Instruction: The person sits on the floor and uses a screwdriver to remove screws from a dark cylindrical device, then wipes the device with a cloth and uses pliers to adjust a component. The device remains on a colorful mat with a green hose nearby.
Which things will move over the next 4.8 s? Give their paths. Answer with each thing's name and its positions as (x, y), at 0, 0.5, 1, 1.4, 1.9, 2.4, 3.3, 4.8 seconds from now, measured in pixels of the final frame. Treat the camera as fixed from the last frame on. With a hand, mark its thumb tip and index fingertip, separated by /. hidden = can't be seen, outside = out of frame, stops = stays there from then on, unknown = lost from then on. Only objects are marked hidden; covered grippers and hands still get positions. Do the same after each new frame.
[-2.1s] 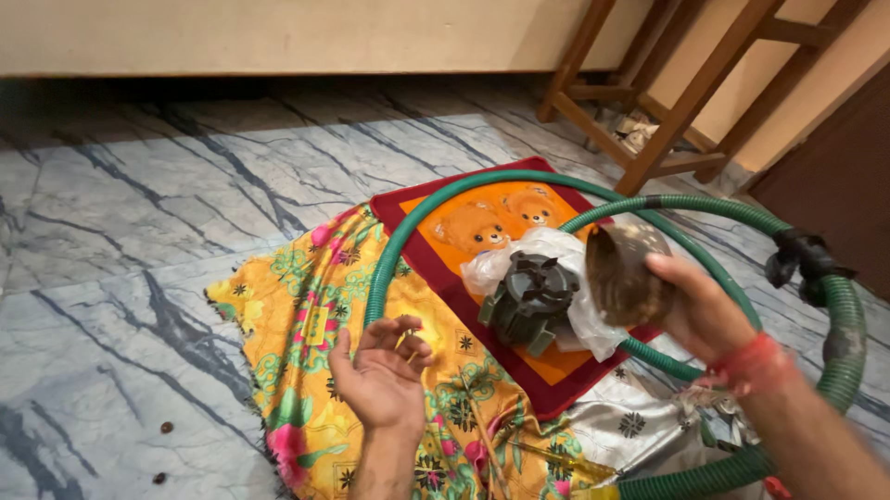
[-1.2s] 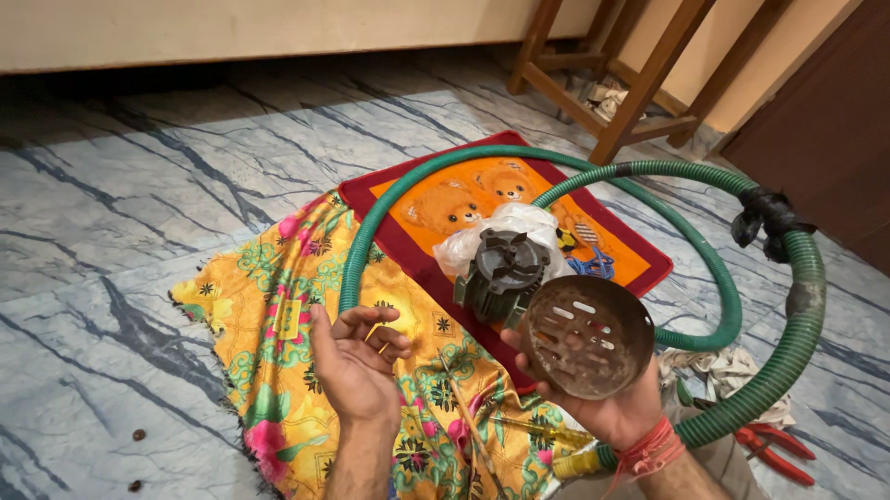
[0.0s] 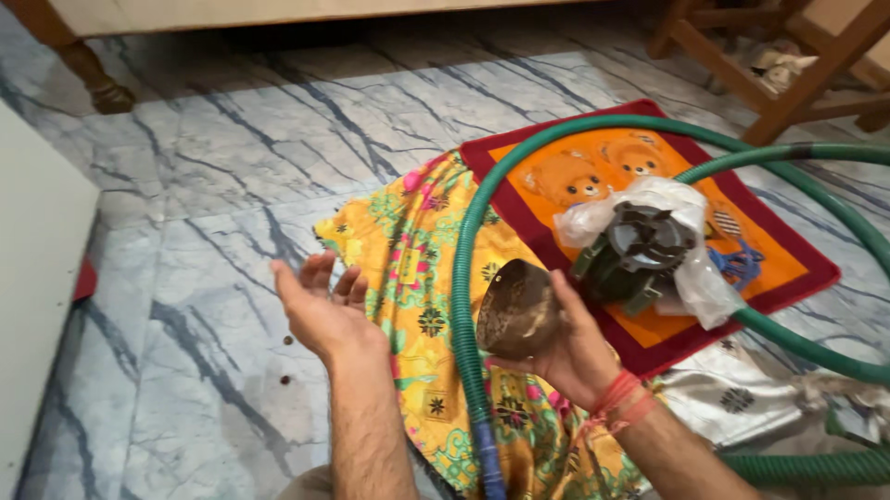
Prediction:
round slotted metal fan cover: (517, 311) (406, 310) (358, 343) (388, 329) (392, 343) stops
left hand: (273, 268)/(315, 263) (201, 310)/(251, 286) (186, 292)/(246, 268) (211, 285)/(264, 261) (242, 279)/(299, 260) (346, 262)/(393, 260) (457, 267)/(483, 279) (458, 263)/(485, 276)
right hand: (560, 279)/(508, 286) (433, 283)/(411, 288) (399, 307)/(384, 331) (432, 324)/(419, 326) (468, 352)/(461, 354) (658, 319)/(655, 310) (672, 254)/(676, 252) (684, 246)/(694, 233)

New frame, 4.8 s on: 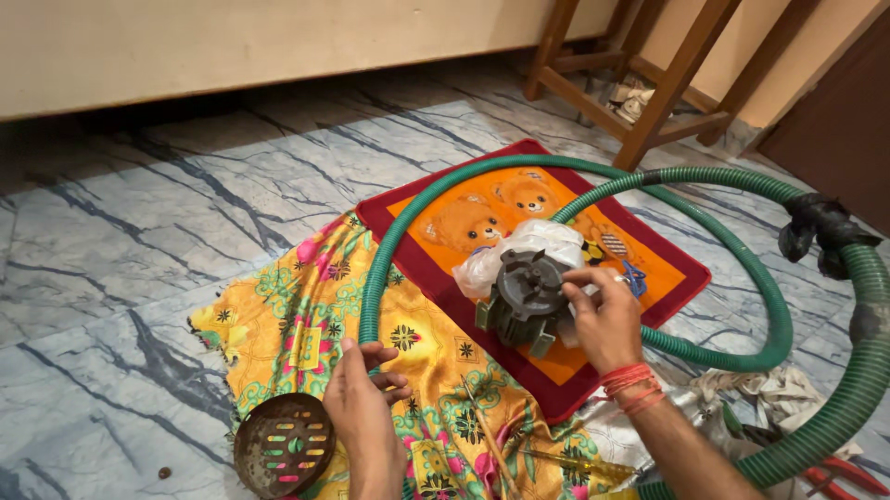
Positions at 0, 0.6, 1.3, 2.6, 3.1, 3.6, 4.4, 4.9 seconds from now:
dark pump motor with plastic wrap: (528, 287) (528, 287) (528, 287) (528, 287) (528, 287) (533, 287) (534, 286) (535, 320)
green corrugated hose: (651, 176) (651, 176) (651, 176) (671, 177) (637, 163) (563, 185) stops
left hand: (344, 342)/(378, 349) (346, 341)/(381, 350) (349, 342)/(384, 350) (491, 397)/(465, 360) (499, 383)/(453, 330) (474, 244)/(483, 241) (476, 311)/(482, 303) (480, 370)/(480, 357)
right hand: (565, 288)/(572, 275) (554, 297)/(578, 279) (569, 285)/(569, 279) (852, 357)/(851, 372) (846, 280)/(861, 276) (588, 366)/(613, 323) (528, 348)/(544, 345) (543, 393)/(554, 373)

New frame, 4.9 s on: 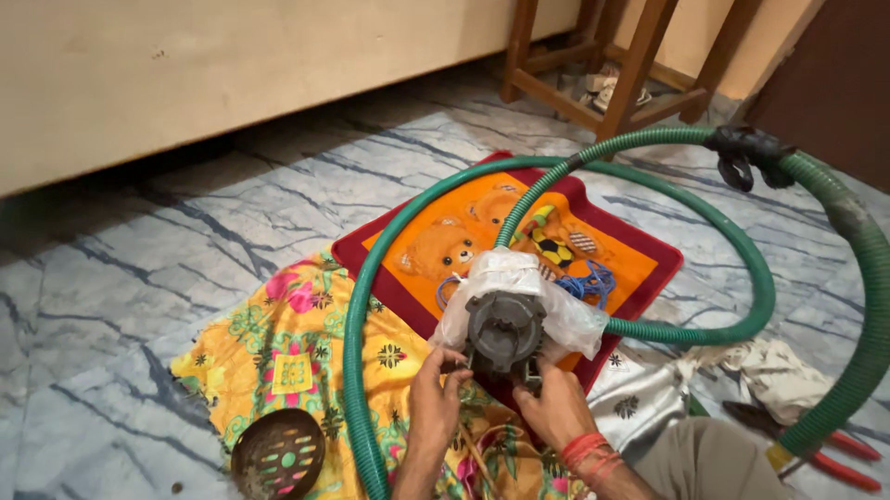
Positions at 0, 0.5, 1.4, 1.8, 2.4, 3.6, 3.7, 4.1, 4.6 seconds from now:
dark pump motor with plastic wrap: (505, 321) (516, 389) (498, 381) (498, 384) (499, 390) (502, 388) (492, 381) (504, 383) (491, 384)
left hand: (460, 373)/(459, 361) (480, 470)/(480, 441) (475, 392)/(471, 383) (472, 384)/(467, 373) (474, 385)/(465, 368) (476, 400)/(467, 391) (476, 405)/(469, 396) (484, 412)/(475, 408) (457, 405)/(445, 376)
right hand: (520, 388)/(531, 368) (555, 471)/(555, 415) (554, 405)/(534, 390) (544, 421)/(540, 391) (555, 419)/(548, 397) (566, 404)/(564, 378) (584, 407)/(589, 383) (544, 442)/(562, 424) (538, 397)/(538, 377)

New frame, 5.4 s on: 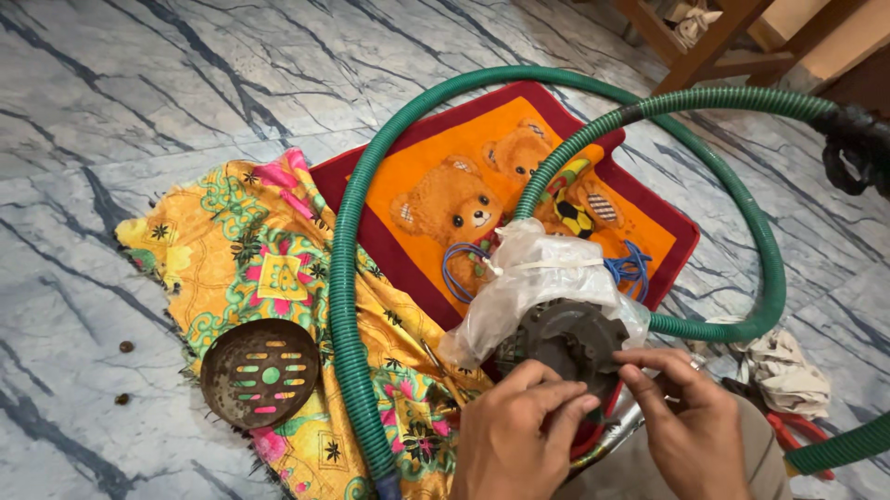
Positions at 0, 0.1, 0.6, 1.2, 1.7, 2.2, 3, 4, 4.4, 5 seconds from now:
dark pump motor with plastic wrap: (563, 331) (560, 329) (565, 332) (589, 329) (597, 321) (601, 298) (552, 308) (598, 325) (612, 337) (604, 322)
yellow screwdriver: hidden hidden hidden hidden outside outside outside outside outside (715, 405)
left hand: (593, 401)/(584, 388) (585, 385)/(575, 379) (551, 350)/(540, 340) (559, 362)/(594, 332) (594, 355)/(592, 331) (606, 356)/(588, 316) (533, 346)/(536, 324) (602, 375)/(598, 334) (629, 393)/(588, 318) (608, 399)/(592, 318)
right hand: (625, 374)/(620, 356) (628, 365)/(623, 344) (624, 337)/(626, 324) (633, 381)/(638, 365) (635, 357)/(639, 343) (634, 427)/(646, 403) outside outside outside (711, 449)/(685, 450)

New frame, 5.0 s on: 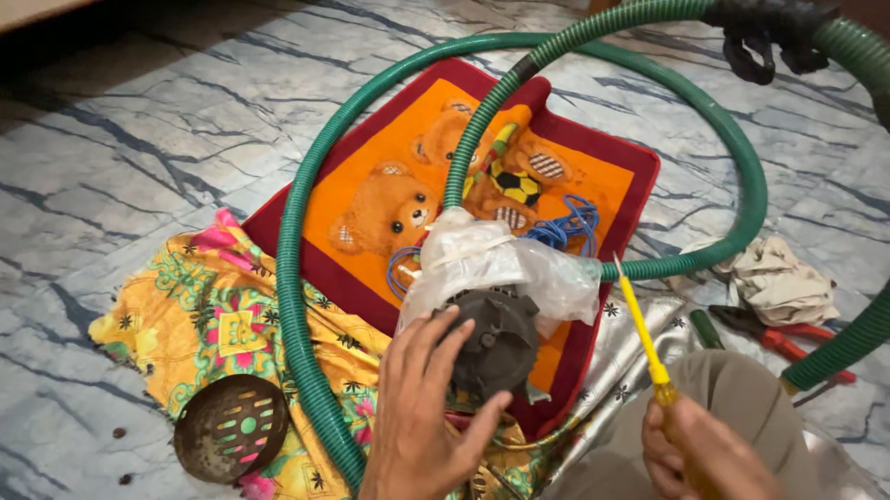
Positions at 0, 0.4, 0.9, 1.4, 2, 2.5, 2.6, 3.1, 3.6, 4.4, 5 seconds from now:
dark pump motor with plastic wrap: (484, 319) (509, 322) (501, 320) (513, 315) (505, 317) (503, 316) (502, 317) (504, 315) (504, 316) (510, 315) (519, 311)
yellow screwdriver: (656, 368) (644, 332) (609, 408) (560, 453) (556, 423) (561, 422) (561, 420) (570, 418) (571, 422) (592, 331) (581, 272)
left hand: (504, 396)/(466, 321) (519, 399)/(485, 327) (525, 399)/(494, 326) (518, 373)/(506, 325) (505, 360)/(500, 327) (506, 359)/(503, 324) (506, 359)/(503, 324) (508, 355)/(504, 323) (506, 355)/(504, 322) (512, 360)/(480, 305) (525, 371)/(482, 298)
right hand: (664, 413)/(643, 418) (573, 386)/(589, 352) (624, 437)/(610, 437) (586, 479)/(592, 469) (575, 467)/(580, 434) (579, 463)/(585, 433) (578, 459)/(586, 427) (587, 461)/(601, 434) (587, 464)/(593, 434) (548, 379)/(576, 358) (545, 307)/(566, 303)

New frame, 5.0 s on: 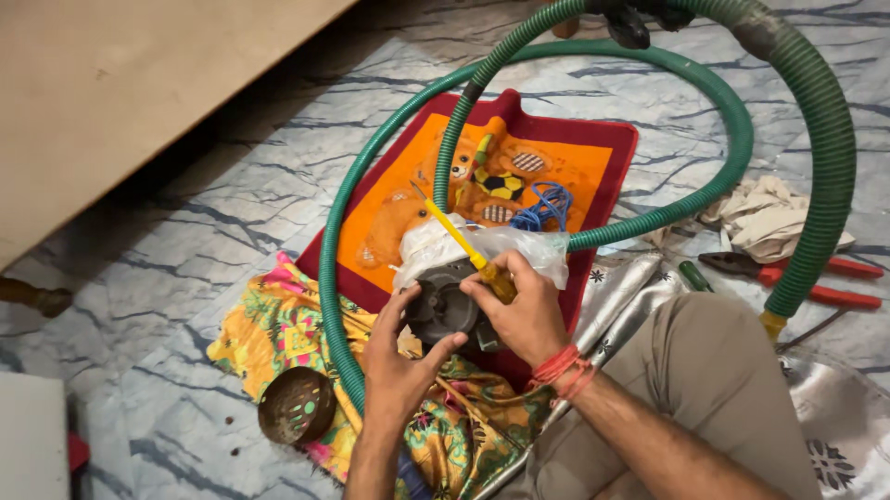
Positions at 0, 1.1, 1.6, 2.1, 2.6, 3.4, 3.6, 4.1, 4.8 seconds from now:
yellow screwdriver: (467, 249) (545, 341) (530, 345) (528, 341) (528, 341) (531, 343) (531, 344) (532, 345) (529, 365)
left hand: (462, 339)/(416, 287) (454, 332)/(424, 306) (450, 329)/(425, 309) (449, 330)/(426, 308) (448, 329)/(425, 307) (445, 334)/(430, 305) (445, 336)/(431, 308) (445, 338)/(431, 307) (444, 329)/(427, 306)
right hand: (468, 284)/(488, 278) (579, 362)/(565, 351) (551, 362)/(547, 346) (545, 361)/(543, 340) (549, 362)/(547, 343) (549, 352)/(548, 376) (548, 360)/(545, 362) (547, 357)/(548, 376) (552, 387)/(548, 391)

